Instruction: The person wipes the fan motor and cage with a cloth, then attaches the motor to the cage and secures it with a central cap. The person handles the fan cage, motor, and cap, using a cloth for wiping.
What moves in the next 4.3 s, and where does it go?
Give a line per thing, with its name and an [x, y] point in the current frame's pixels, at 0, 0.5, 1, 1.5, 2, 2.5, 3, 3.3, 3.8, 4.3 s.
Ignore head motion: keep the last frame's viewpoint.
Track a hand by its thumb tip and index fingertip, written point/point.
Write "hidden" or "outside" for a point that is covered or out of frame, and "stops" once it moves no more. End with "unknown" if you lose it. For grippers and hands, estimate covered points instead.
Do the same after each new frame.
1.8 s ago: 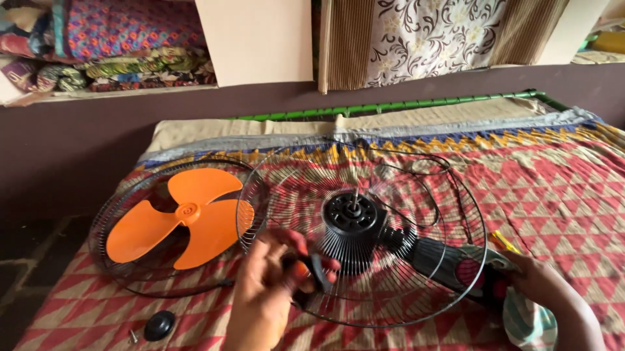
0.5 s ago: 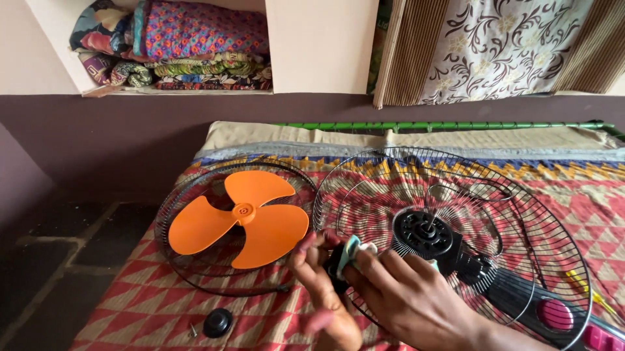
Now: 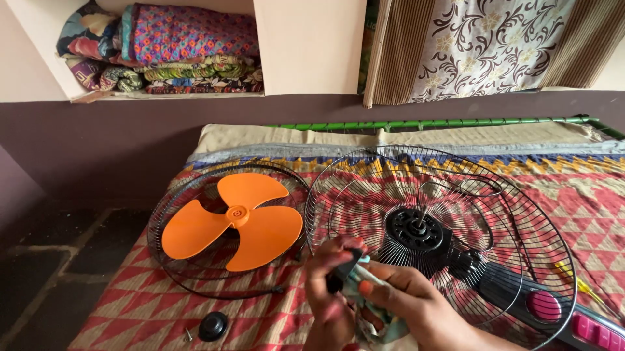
black star-shaped locking nut: [342, 270] [337, 249] [349, 256] [348, 261] [365, 263] [350, 257] [339, 244] [333, 236] [349, 243] [354, 248]
teal and white striped cloth: [373, 302] [361, 282] [451, 288] [387, 275] [396, 279] [381, 274] [359, 276] [365, 303] [402, 278] [394, 300]
left hand: [326, 306]/[345, 256] [322, 248]/[332, 235] [371, 262]/[345, 226] [378, 264]/[327, 232] [395, 294]/[326, 228] [327, 241]/[366, 229] [320, 242]/[352, 227] [296, 236]/[340, 213] [312, 244]/[347, 221] [326, 239]/[352, 225]
right hand: [358, 293]/[339, 288] [368, 291]/[355, 270] [466, 232]/[452, 213] [372, 268]/[354, 242] [382, 264]/[391, 210] [377, 250]/[365, 234] [355, 257]/[336, 232] [358, 283]/[333, 260] [401, 240]/[384, 211] [393, 271]/[376, 242]

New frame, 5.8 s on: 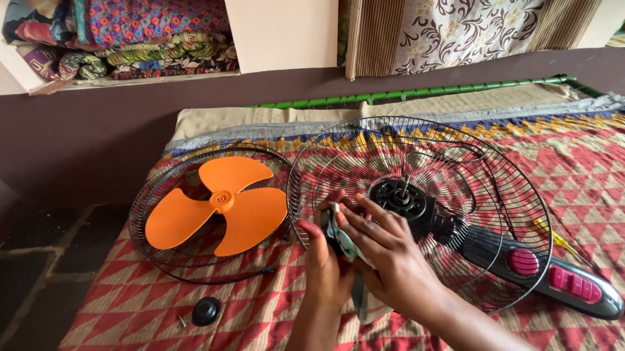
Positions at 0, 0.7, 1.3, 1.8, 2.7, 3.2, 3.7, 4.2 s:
black star-shaped locking nut: [330, 230] [339, 238] [348, 246] [340, 239] [335, 226] [408, 216] [474, 251] [490, 248]
teal and white striped cloth: [355, 261] [356, 253] [375, 262] [367, 270] outside [553, 269] stops
left hand: [297, 225]/[339, 197] [311, 221]/[352, 198] [336, 229]/[350, 210] [334, 240]/[313, 211] [346, 223]/[345, 209] [410, 230]/[427, 210] [477, 237]/[484, 210] [515, 264]/[506, 219]
right hand: [353, 261]/[340, 215] [361, 266]/[342, 241] [392, 253]/[377, 231] [375, 262]/[351, 239] outside [597, 254]/[603, 220] [489, 291]/[499, 224] [499, 269]/[520, 212]

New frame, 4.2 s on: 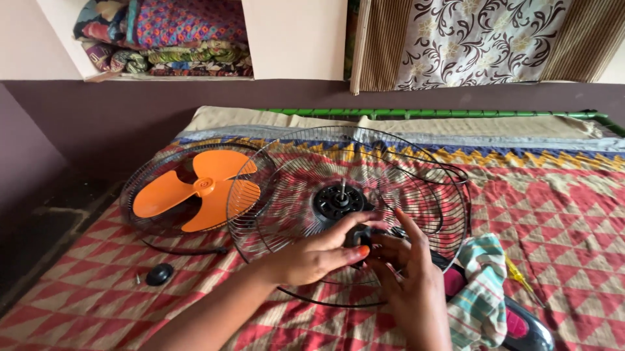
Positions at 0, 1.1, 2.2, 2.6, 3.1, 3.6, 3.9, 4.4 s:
black star-shaped locking nut: [360, 241] [313, 236] [341, 182] [339, 192] [340, 195] [340, 196] [342, 197] [345, 199]
left hand: [363, 253]/[381, 217] [303, 256]/[313, 223] [323, 242]/[326, 208] [327, 250]/[330, 209] [326, 252]/[328, 208] [325, 255]/[320, 213] stops
right hand: [373, 263]/[400, 214] [330, 270]/[343, 224] [345, 194]/[340, 163] [344, 204]/[342, 168] [346, 207]/[341, 176] [344, 209]/[337, 183] [344, 211]/[345, 189] [341, 213]/[356, 192]

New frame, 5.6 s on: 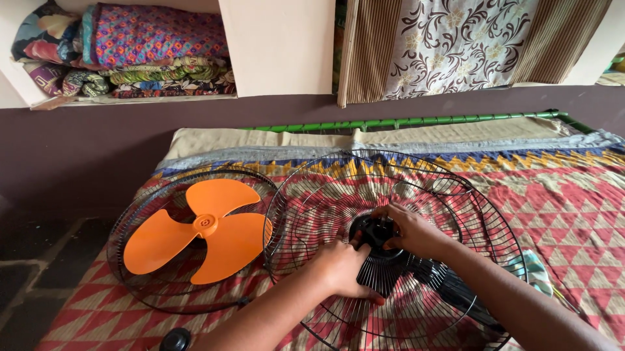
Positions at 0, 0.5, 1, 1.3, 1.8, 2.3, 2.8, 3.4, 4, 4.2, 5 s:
black star-shaped locking nut: [379, 231] [380, 228] [376, 209] [377, 238] [370, 251] [367, 252] [382, 214] [377, 226] [379, 228] stops
left hand: [379, 306]/[353, 253] [379, 305]/[354, 251] [375, 305]/[362, 242] [377, 300]/[362, 243] [374, 297]/[352, 260] [375, 298]/[362, 244] [372, 301]/[364, 241] [374, 298]/[365, 237] [376, 299]/[361, 239] [376, 279]/[356, 231] [376, 281]/[355, 239]
right hand: [385, 249]/[372, 211] [386, 245]/[374, 209] [379, 229]/[379, 182] [378, 262]/[382, 213] [378, 276]/[391, 212] [374, 275]/[388, 212] [390, 224]/[380, 196] [388, 239]/[381, 213] [391, 241]/[387, 217] [388, 244]/[388, 220] [389, 245]/[392, 225]

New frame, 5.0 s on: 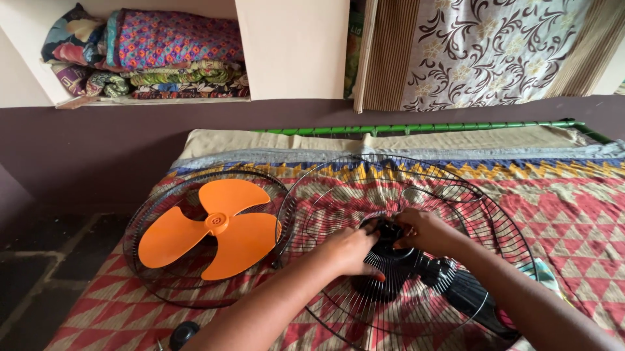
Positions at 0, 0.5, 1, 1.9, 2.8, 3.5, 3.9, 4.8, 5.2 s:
left hand: [382, 283]/[362, 242] [383, 287]/[364, 242] [383, 274]/[356, 248] [371, 245]/[359, 238] [377, 256]/[357, 239] [373, 265]/[351, 242] [371, 260]/[351, 241] [370, 241]/[365, 239] [355, 229]/[357, 233]
right hand: [395, 249]/[399, 229] [398, 249]/[395, 222] [394, 252]/[393, 221] [410, 231]/[398, 210] [408, 224]/[397, 194] [403, 233]/[392, 195] [407, 228]/[403, 195] [399, 229]/[395, 225] [400, 229]/[401, 230]

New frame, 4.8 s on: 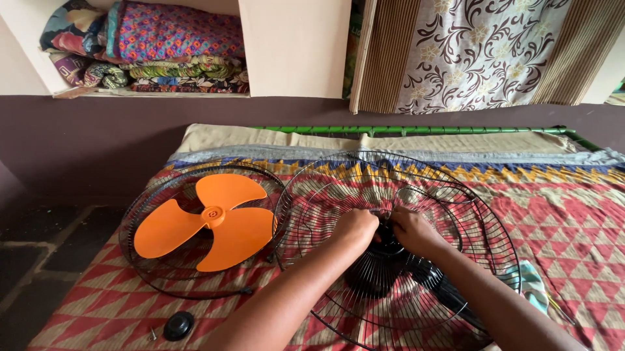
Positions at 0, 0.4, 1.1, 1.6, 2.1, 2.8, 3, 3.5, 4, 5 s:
left hand: [368, 237]/[362, 235] [353, 224]/[355, 229] [379, 246]/[361, 234] [359, 232]/[359, 235] [356, 223]/[358, 230] [363, 241]/[359, 238] [366, 237]/[369, 209] [364, 227]/[373, 207] [378, 238]/[370, 209] [390, 250]/[371, 212]
right hand: [396, 225]/[392, 222] [398, 226]/[398, 227] [399, 226]/[391, 215] [395, 229]/[396, 223] [395, 230]/[396, 229] [396, 244]/[395, 226] [397, 244]/[395, 225] [394, 244]/[396, 226] [404, 234]/[402, 222] [401, 228]/[400, 226]

